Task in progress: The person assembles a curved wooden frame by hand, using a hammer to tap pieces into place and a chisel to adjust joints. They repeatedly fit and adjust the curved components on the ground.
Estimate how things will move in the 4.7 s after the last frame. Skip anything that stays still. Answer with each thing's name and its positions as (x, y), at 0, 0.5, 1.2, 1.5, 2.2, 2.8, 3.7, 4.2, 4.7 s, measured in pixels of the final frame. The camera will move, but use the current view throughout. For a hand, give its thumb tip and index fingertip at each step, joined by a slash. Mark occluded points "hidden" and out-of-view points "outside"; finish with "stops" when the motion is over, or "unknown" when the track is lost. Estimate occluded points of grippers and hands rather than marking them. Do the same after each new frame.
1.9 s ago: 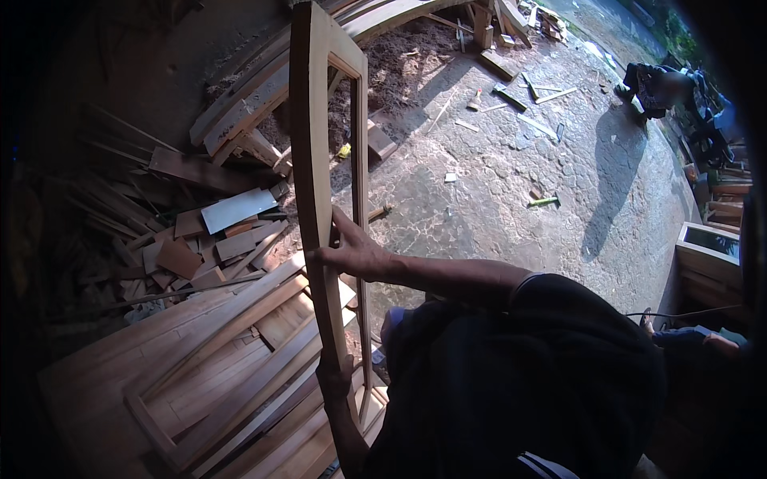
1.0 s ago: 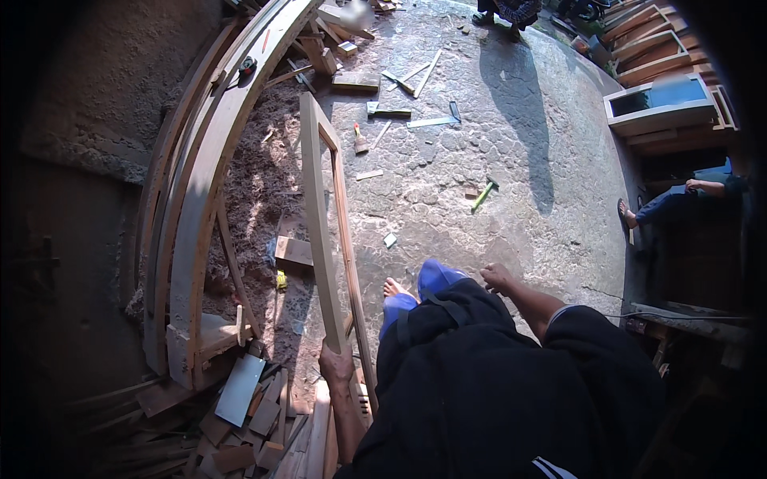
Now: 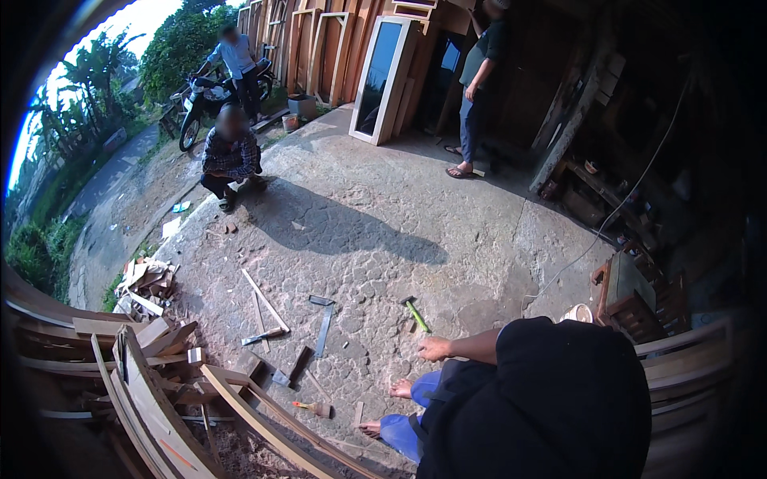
rectangular wooden frame: (273, 433) (272, 445) (280, 441) (295, 453) (276, 461) (266, 454) (259, 449) (277, 460) (280, 448)
orange-handled paintbrush: (315, 408) (315, 408) (315, 408) (315, 408) (307, 407) (252, 379) (235, 377) (321, 454) (286, 427)
left hand: (358, 472)/(346, 472) (321, 478)/(310, 476) (314, 463)/(321, 472) (328, 473)/outside outside outside outside outside (326, 474)/outside
right hand: (418, 358)/(421, 358) (421, 390)/(422, 383) (420, 380)/(422, 376) (386, 378)/(388, 375) (321, 413)/(312, 403) (249, 376)/(249, 371) (239, 377)/(237, 376) (328, 452)/(324, 453) (287, 426)/(287, 425)

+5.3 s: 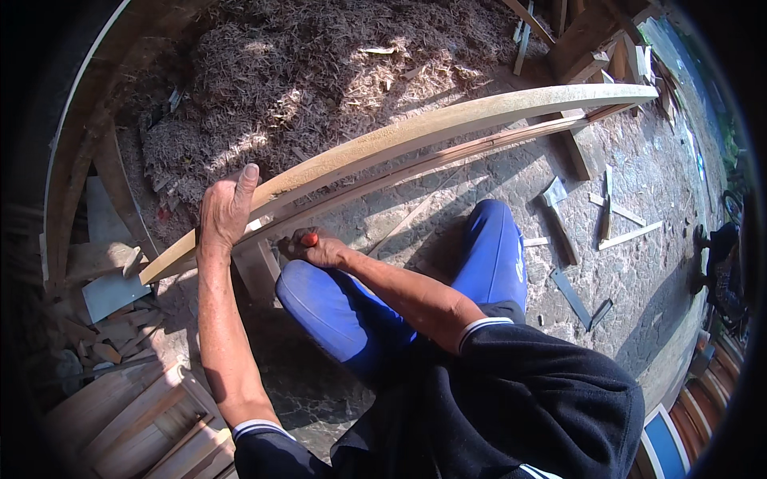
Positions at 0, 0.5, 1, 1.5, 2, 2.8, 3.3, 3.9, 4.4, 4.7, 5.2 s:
rectangular wooden frame: (372, 146) (303, 160) (270, 170) (268, 170) (270, 166) (297, 146) (341, 132) (358, 117) (357, 125) (364, 139) (313, 152)
orange-handled paintbrush: (297, 243) (299, 233) (270, 241) (226, 254) (192, 275) (303, 276) (371, 274) (372, 258) stops
short flat wood strip: hidden hidden hidden hidden hidden hidden hidden hidden (412, 251) (406, 232) hidden
left hand: (252, 166)/(247, 182) (227, 159)/(219, 172) (221, 143)/(219, 175) (217, 136)/(221, 166) (223, 137)/(224, 164) (220, 135)/(221, 165) (208, 151)/(211, 174) (197, 164)/(199, 180) (198, 174)/(196, 187) (201, 184)/(201, 193) (228, 163)/(227, 174)
right hand: (301, 252)/(298, 243) (298, 255)/(299, 248) (251, 253)/(251, 251) (241, 258)/(240, 252) (236, 279)/(232, 275) (229, 290)/(218, 283) (364, 275)/(365, 268) (437, 248)/(437, 246) (405, 261)/(409, 253) (395, 231)/(394, 231) (287, 231)/(279, 218)

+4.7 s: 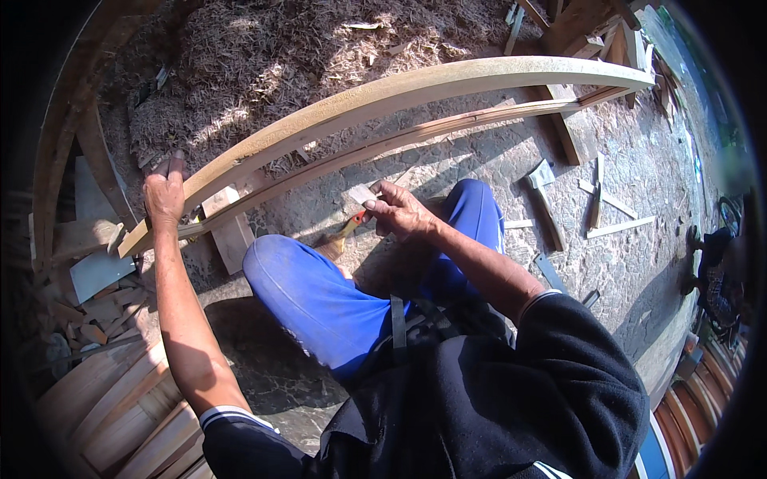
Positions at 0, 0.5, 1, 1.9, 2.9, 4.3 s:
rectangular wooden frame: (342, 111) (287, 123) (231, 162) (234, 158) (227, 158) (271, 139)
left hand: (178, 156)/(179, 166) (203, 135)/(204, 146) (201, 136)/(201, 150) (202, 131)/(200, 144) (199, 129)/(197, 143) (196, 137)/(192, 143)
right hand: (368, 203)/(368, 204) (260, 203)/(253, 190) (227, 212)/(225, 207) (223, 213)/(223, 210) (216, 223)/(218, 221) (458, 116)/(457, 113)

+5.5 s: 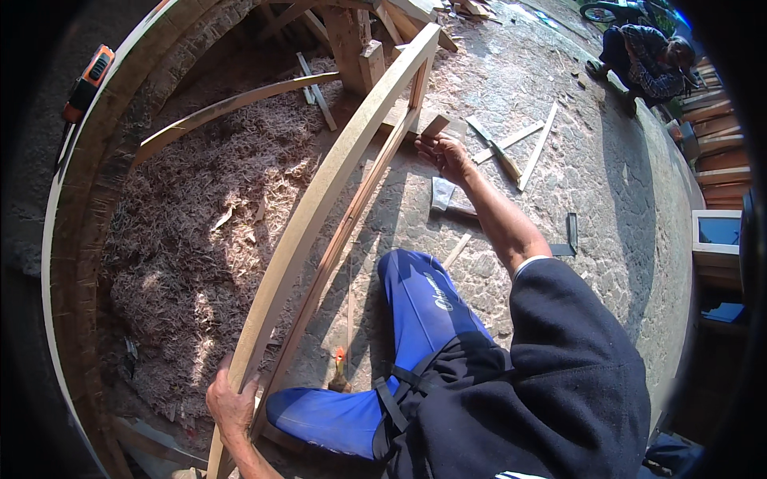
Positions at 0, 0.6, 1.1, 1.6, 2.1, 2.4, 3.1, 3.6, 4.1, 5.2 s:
rectangular wooden frame: (304, 218) (260, 332) (249, 371) (231, 370) (215, 382) (209, 383) (208, 361) (208, 352) (204, 360) (230, 345)
short flat wood strip: (434, 128) (306, 289) (280, 296) (243, 269) hidden hidden hidden hidden hidden (226, 309)
left hand: (253, 379)/(234, 366) (273, 342)/(254, 342) (311, 436)/(281, 437) (330, 472)/outside outside unknown
right hand: (432, 146)/(423, 133) (288, 295)/(273, 290) (261, 308)/(247, 290) (232, 284)/(229, 265) (221, 297)/(224, 254) (220, 285)/(219, 248) (225, 246)/(223, 220) (223, 241)/(225, 219) (221, 248)/(221, 224) (221, 324)/(214, 300)

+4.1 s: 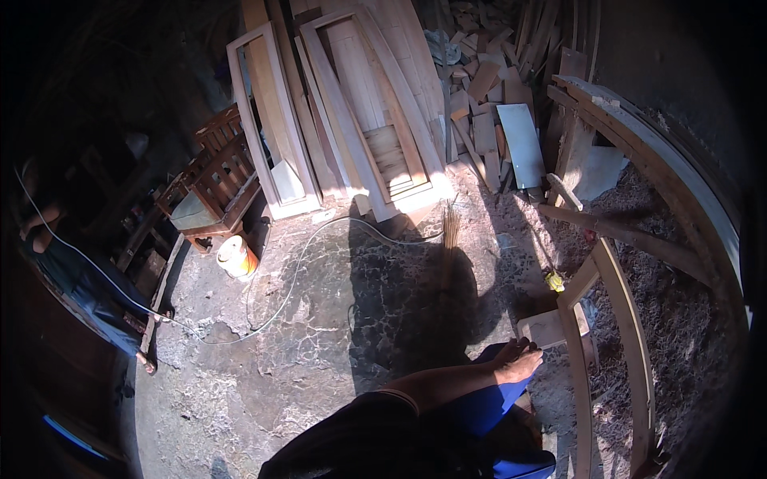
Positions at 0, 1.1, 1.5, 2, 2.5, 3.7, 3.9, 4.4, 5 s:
rectangular wooden frame: (635, 347) (639, 416) (623, 425) (614, 414) (617, 409) (616, 405) (616, 412) (599, 418) (591, 425)
short flat wood strip: hidden (650, 440) (605, 462) (570, 332) (580, 319) (568, 346) (548, 398) (570, 375) (503, 384)
left hand: (539, 364)/(534, 356) (541, 330)/(538, 328) (622, 269)/(603, 271) (612, 273)/(601, 270) (614, 272)/(601, 272) (615, 273)/(602, 275) (614, 271)/(601, 272) (610, 270)/(594, 276) (608, 261)/(593, 263)
right hand: (660, 447)/(664, 455) (651, 429)/(658, 435) (608, 433)/(623, 436) (587, 330)/(577, 328) (601, 320)/(587, 315) (572, 340)/(568, 346) (556, 385)/(555, 390) (576, 366)/(579, 361) (500, 392)/(503, 385)

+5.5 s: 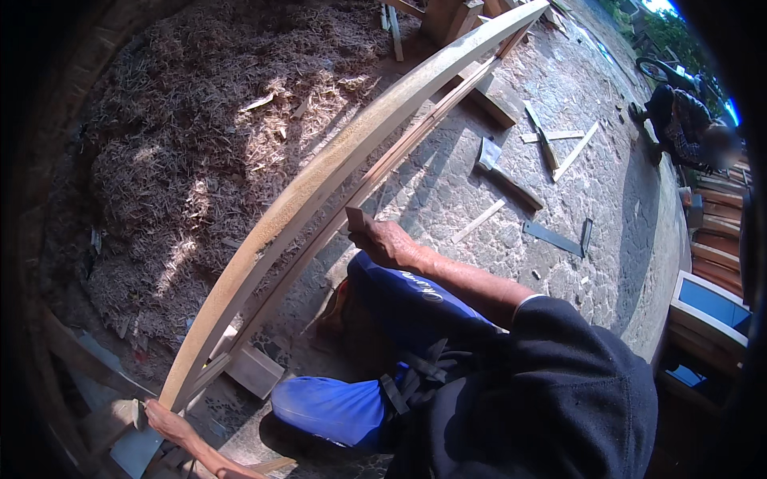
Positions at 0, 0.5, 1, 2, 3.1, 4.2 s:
rectangular wooden frame: (319, 180) (389, 124) (367, 131) (351, 118) (358, 118) (398, 99)
short flat wood strip: (357, 223) (442, 209) (473, 228) (467, 253) (467, 253) (474, 221)
wooden-handled hatchet: (506, 177) (506, 177) (506, 177) (506, 177) (485, 197) (502, 208)
left hand: (153, 401)/(152, 399) (312, 245)/(290, 211) (269, 308)/(245, 293) (255, 301)/(229, 290) (261, 299)/(236, 286) (275, 275)/(254, 243)
right hand: (356, 240)/(356, 231) (438, 210)/(433, 206) (461, 221)/(470, 219) (500, 197)/(506, 177) (467, 209)/(468, 210) (463, 238)/(465, 235)

